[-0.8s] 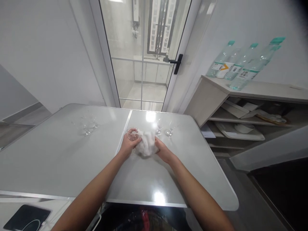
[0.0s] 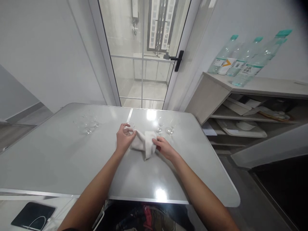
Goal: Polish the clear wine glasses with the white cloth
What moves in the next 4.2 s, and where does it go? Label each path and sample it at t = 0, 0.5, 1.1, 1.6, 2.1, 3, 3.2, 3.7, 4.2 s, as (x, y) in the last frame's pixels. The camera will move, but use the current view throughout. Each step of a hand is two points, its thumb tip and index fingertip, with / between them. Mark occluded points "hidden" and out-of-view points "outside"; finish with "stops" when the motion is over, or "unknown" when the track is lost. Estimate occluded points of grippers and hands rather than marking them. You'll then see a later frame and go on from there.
white cloth: (145, 143) (153, 145) (147, 143) (147, 145) (152, 136) (151, 137) stops
clear wine glass: (128, 132) (137, 131) (143, 142) (144, 144) (146, 140) stops
left hand: (137, 132)/(131, 127) (141, 137)/(136, 127) (142, 145)/(145, 142) (145, 148)/(148, 141) (137, 134)/(135, 138) (135, 131)/(134, 136) stops
right hand: (152, 140)/(151, 142) (157, 133)/(157, 132) (149, 147)/(146, 140) (151, 149)/(147, 146) (152, 139)/(154, 134) (150, 141)/(151, 137) stops

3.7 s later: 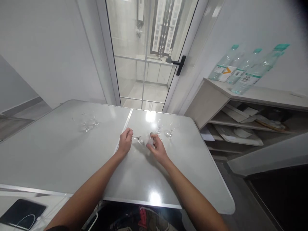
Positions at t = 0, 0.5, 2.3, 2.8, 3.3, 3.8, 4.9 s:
white cloth: (149, 141) (148, 140) (155, 135) (162, 133) (147, 142) (154, 143) (149, 144)
clear wine glass: (144, 141) (145, 140) (147, 139) (149, 137) (150, 138) (153, 139) (154, 136)
left hand: (133, 131)/(132, 137) (134, 133)/(131, 138) (138, 135)/(134, 139) (144, 140)/(141, 145) (139, 145)/(139, 148) (144, 143)/(142, 146) (151, 145)/(151, 143)
right hand: (147, 144)/(148, 139) (147, 144)/(148, 138) (155, 139)/(152, 141) (160, 136)/(167, 133) (149, 148)/(146, 140) (162, 133)/(154, 134) (154, 140)/(148, 140)

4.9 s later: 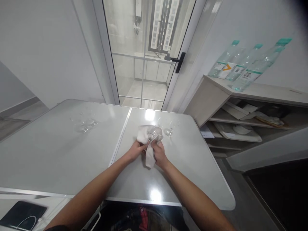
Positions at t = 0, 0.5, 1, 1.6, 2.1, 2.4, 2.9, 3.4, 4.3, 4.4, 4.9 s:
white cloth: (149, 142) (144, 153) (144, 153) (141, 153) (140, 153) (142, 157) (147, 148) (142, 151) (162, 156) (164, 156) (169, 160)
clear wine glass: (154, 135) (142, 138) (138, 135) (135, 135) (135, 136) (137, 137) (137, 136) (137, 135) (139, 136) (142, 137) (157, 137)
left hand: (151, 144)/(151, 142) (144, 137)/(144, 129) (141, 134)/(139, 127) (137, 132)/(138, 126) (135, 128)/(135, 127) (134, 127)/(136, 127) (134, 128)/(136, 129) (133, 126)/(138, 129) (144, 138)/(139, 128) (146, 140)/(143, 129) (144, 137)/(139, 127)
right hand: (154, 138)/(148, 139) (148, 140)/(143, 146) (141, 146)/(141, 145) (142, 148)/(140, 145) (142, 147)/(138, 145) (144, 155)/(140, 155) (149, 142)/(149, 143) (146, 149)/(143, 147) (145, 158)/(139, 147) (144, 157)/(140, 148) (154, 153)/(154, 144)

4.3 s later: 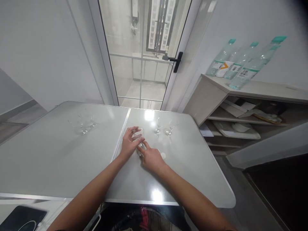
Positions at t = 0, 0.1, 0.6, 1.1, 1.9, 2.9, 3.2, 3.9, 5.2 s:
white cloth: (162, 156) (164, 156) (169, 160) (159, 152) (148, 145) (132, 145) (138, 144) (137, 140) (145, 135)
clear wine glass: (139, 137) (142, 137) (156, 137) (173, 136) stops
clear wine glass: (82, 128) (82, 128) (82, 128) (82, 128) (82, 128) (82, 128) (82, 128) (82, 128) (125, 134)
left hand: (144, 138)/(139, 128) (146, 141)/(142, 130) (143, 138)/(138, 127) (143, 137)/(141, 131) (146, 141)/(146, 144) (130, 129)/(132, 125) (127, 128)/(128, 125) (129, 133)/(127, 131) (130, 137)/(128, 127)
right hand: (145, 158)/(138, 147) (144, 157)/(140, 149) (154, 153)/(154, 144) (164, 152)/(163, 151) (152, 139)/(150, 138) (145, 147)/(146, 146) (151, 138)/(152, 131) (148, 142)/(148, 137) (152, 139)/(152, 142)

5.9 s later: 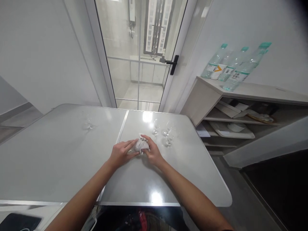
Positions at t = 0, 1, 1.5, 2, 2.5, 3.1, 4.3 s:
left hand: (138, 151)/(138, 141) (126, 139)/(126, 143) (127, 139)/(127, 143) (127, 139)/(126, 143) (125, 137)/(124, 140) stops
right hand: (142, 149)/(141, 135) (142, 147)/(142, 134) (145, 142)/(144, 135) (144, 142)/(143, 134) (141, 149)/(140, 136) (140, 151)/(140, 136) (142, 146)/(147, 133)

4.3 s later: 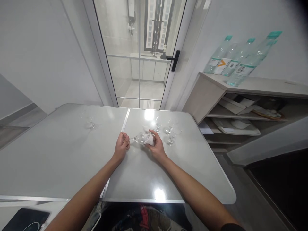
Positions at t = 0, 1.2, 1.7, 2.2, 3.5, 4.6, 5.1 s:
white cloth: (146, 139) (143, 145) (142, 150) (142, 147) (144, 150) (148, 142) (145, 149)
clear wine glass: (141, 139) (138, 145) (138, 148) (139, 146) (140, 145) (147, 138) (145, 138)
left hand: (129, 136)/(126, 139) (128, 138)/(126, 141) (130, 142)/(128, 145) (129, 138)/(127, 142) (131, 140)/(128, 143) (141, 143)/(141, 150) (138, 145)/(141, 139)
right hand: (144, 145)/(149, 131) (145, 147)/(140, 144) (138, 158)/(137, 143) (139, 155)/(138, 142) (142, 148)/(139, 141) (145, 145)/(145, 137) (143, 143)/(145, 146)

